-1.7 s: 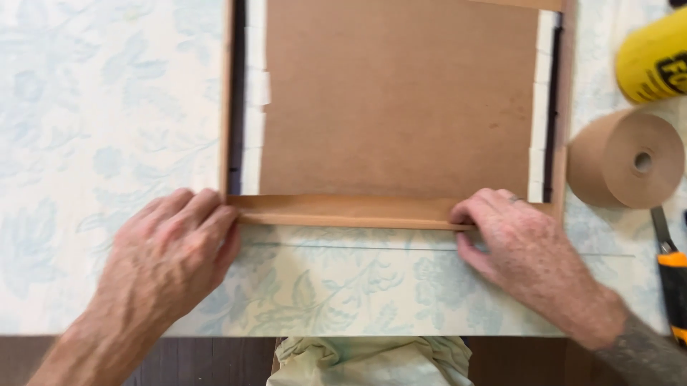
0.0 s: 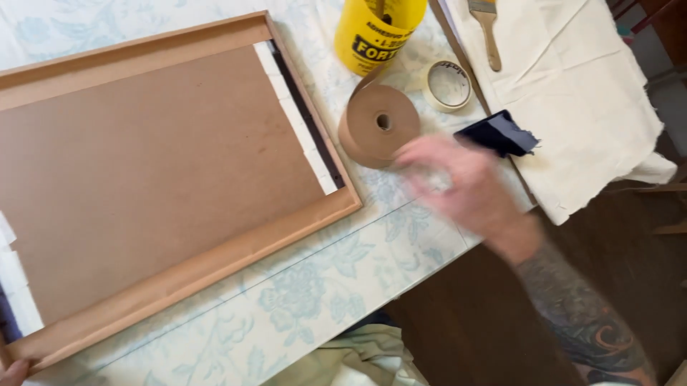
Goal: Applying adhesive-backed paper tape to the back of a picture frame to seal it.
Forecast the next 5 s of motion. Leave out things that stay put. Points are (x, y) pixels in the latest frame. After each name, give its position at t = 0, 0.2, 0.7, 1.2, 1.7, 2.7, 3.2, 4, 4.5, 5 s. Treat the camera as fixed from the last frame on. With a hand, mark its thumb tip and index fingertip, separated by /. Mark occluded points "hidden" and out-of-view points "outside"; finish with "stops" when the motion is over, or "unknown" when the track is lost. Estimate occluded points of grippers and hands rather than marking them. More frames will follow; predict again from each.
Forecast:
dark navy cloth: (500, 134) (482, 140) (374, 198) (264, 217) (189, 236) (49, 288) (300, 187) (364, 213) (355, 211) (107, 348)
right hand: (402, 186)/(395, 170) (474, 155)/(465, 127) (374, 215)/(350, 191) (271, 236)/(245, 247) (175, 271)/(167, 285) (58, 342)/(51, 349) (306, 221)/(295, 235) (367, 224)/(340, 209) (351, 220)/(329, 218) (83, 360)/(72, 363)

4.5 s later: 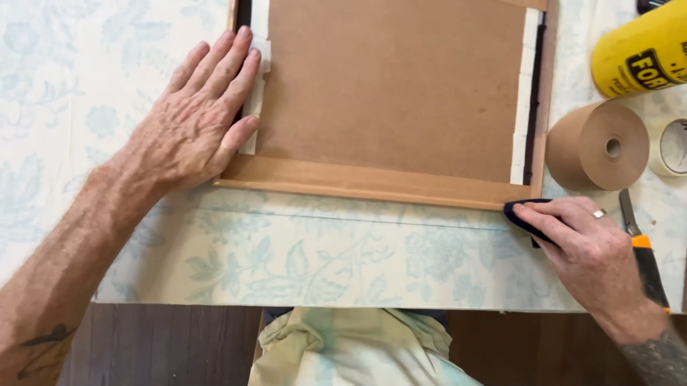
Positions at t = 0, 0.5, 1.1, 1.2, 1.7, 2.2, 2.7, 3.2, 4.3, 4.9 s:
dark navy cloth: (526, 214) (286, 203) (230, 199) (276, 204) (300, 197) (251, 183) (370, 198) (513, 209) (543, 168) (511, 174)
left hand: (259, 119)/(262, 53) (260, 119)/(259, 52) (255, 111)/(256, 52) (256, 113)/(256, 52) (256, 114)/(251, 50) (259, 112)/(260, 48) (247, 117)/(254, 50) (246, 121)/(251, 51) (248, 123)/(247, 60) (245, 121)/(245, 58)
right hand: (532, 221)/(515, 207) (291, 199)/(279, 196) (236, 197)/(222, 188) (272, 207)/(257, 194) (292, 205)/(271, 189) (240, 196)/(233, 175) (370, 211)/(358, 188) (544, 212)/(513, 190) (529, 203)/(508, 204) (519, 197)/(494, 197)

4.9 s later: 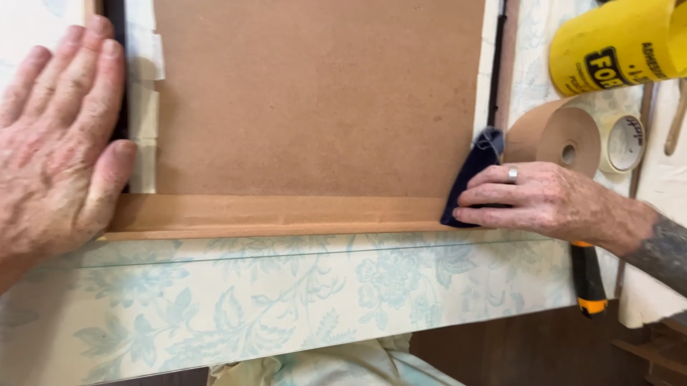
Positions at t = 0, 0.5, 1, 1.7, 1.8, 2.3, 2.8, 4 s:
wooden picture frame: (313, 64) (313, 64) (313, 64) (313, 64) (313, 64) (313, 64) (313, 64) (344, 63)
dark navy cloth: (472, 180) (310, 171) (154, 160) (349, 164) (416, 171) (603, 152) (674, 198) outside
left hand: (126, 143)/(114, 47) (141, 140)/(121, 40) (125, 115)/(68, 27) (107, 122)/(93, 20) (108, 122)/(91, 18) (134, 131)/(115, 38) (260, 289)/(285, 251) (420, 252)/(395, 223)
right hand: (481, 206)/(454, 207) (301, 219)/(288, 218) (161, 216)/(122, 221) (361, 210)/(333, 212) (431, 208)/(398, 210) (656, 216)/(627, 190) outside outside

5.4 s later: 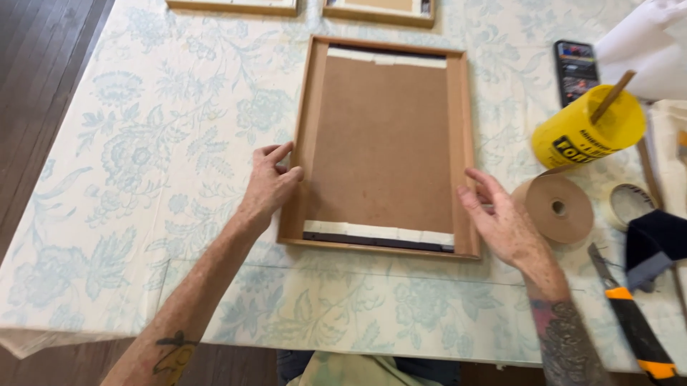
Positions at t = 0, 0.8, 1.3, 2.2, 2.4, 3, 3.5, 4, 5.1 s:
roll of brown paper tape: (554, 209) (554, 209) (564, 208) (558, 237) (536, 193) (427, 225) (445, 241) (459, 249) (456, 248)
left hand: (299, 175)/(291, 144) (448, 212)/(454, 187) (563, 198)/(537, 176) (426, 186)/(432, 179) (360, 167)/(362, 149) (291, 242)/(291, 228) (290, 244)/(288, 235) (284, 240)/(286, 236) (277, 242)/(288, 237)
right hand: (460, 189)/(468, 171) (610, 248)/(621, 230) (544, 226)/(598, 201) (540, 259)/(582, 213) (518, 224)/(556, 168) (420, 246)/(435, 201) (440, 260)/(453, 217) (470, 242)/(469, 223) (457, 259)/(463, 221)

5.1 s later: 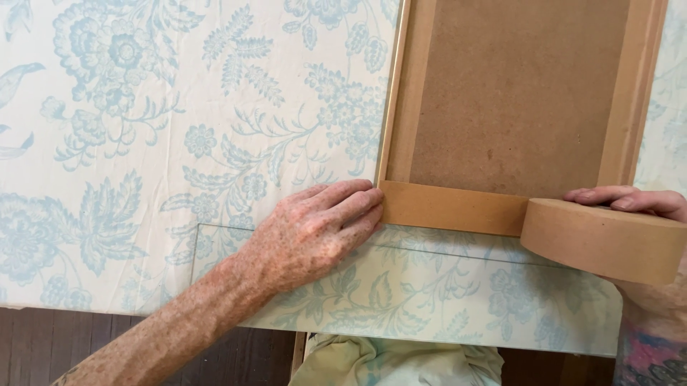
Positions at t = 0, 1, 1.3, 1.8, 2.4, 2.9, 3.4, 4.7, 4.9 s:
roll of brown paper tape: (604, 240) outside outside outside outside (685, 241) outside outside outside
left hand: (365, 215)/(379, 209) (377, 228)/(385, 208) (371, 218)/(376, 205) (366, 216)/(371, 206) (369, 219)/(372, 207) (376, 225)/(381, 209) (353, 196)/(354, 193) outside outside
right hand: (598, 253)/(621, 205) outside outside outside outside (668, 263)/outside (675, 264)/outside outside outside

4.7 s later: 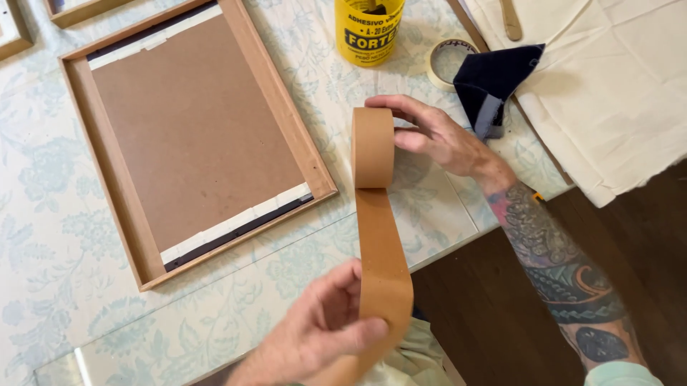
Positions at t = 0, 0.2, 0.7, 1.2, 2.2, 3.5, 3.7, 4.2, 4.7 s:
roll of brown paper tape: (372, 148) (375, 145) (363, 129) stops
left hand: (377, 322)/(392, 288) (393, 294)/(404, 262) (377, 223)/(396, 198) (381, 152)/(381, 124) (364, 116)/(368, 123) (368, 123)/(364, 104) (368, 128)/(362, 109) (379, 157)/(375, 137) (368, 157)/(363, 138)
right hand: (397, 139)/(369, 102) (384, 125)/(369, 102) (405, 199)/(397, 158) (407, 141)/(403, 123) (413, 104)/(393, 102) (404, 124)/(410, 115) (404, 128)/(408, 117) (387, 138)/(378, 134) (419, 138)/(413, 117)

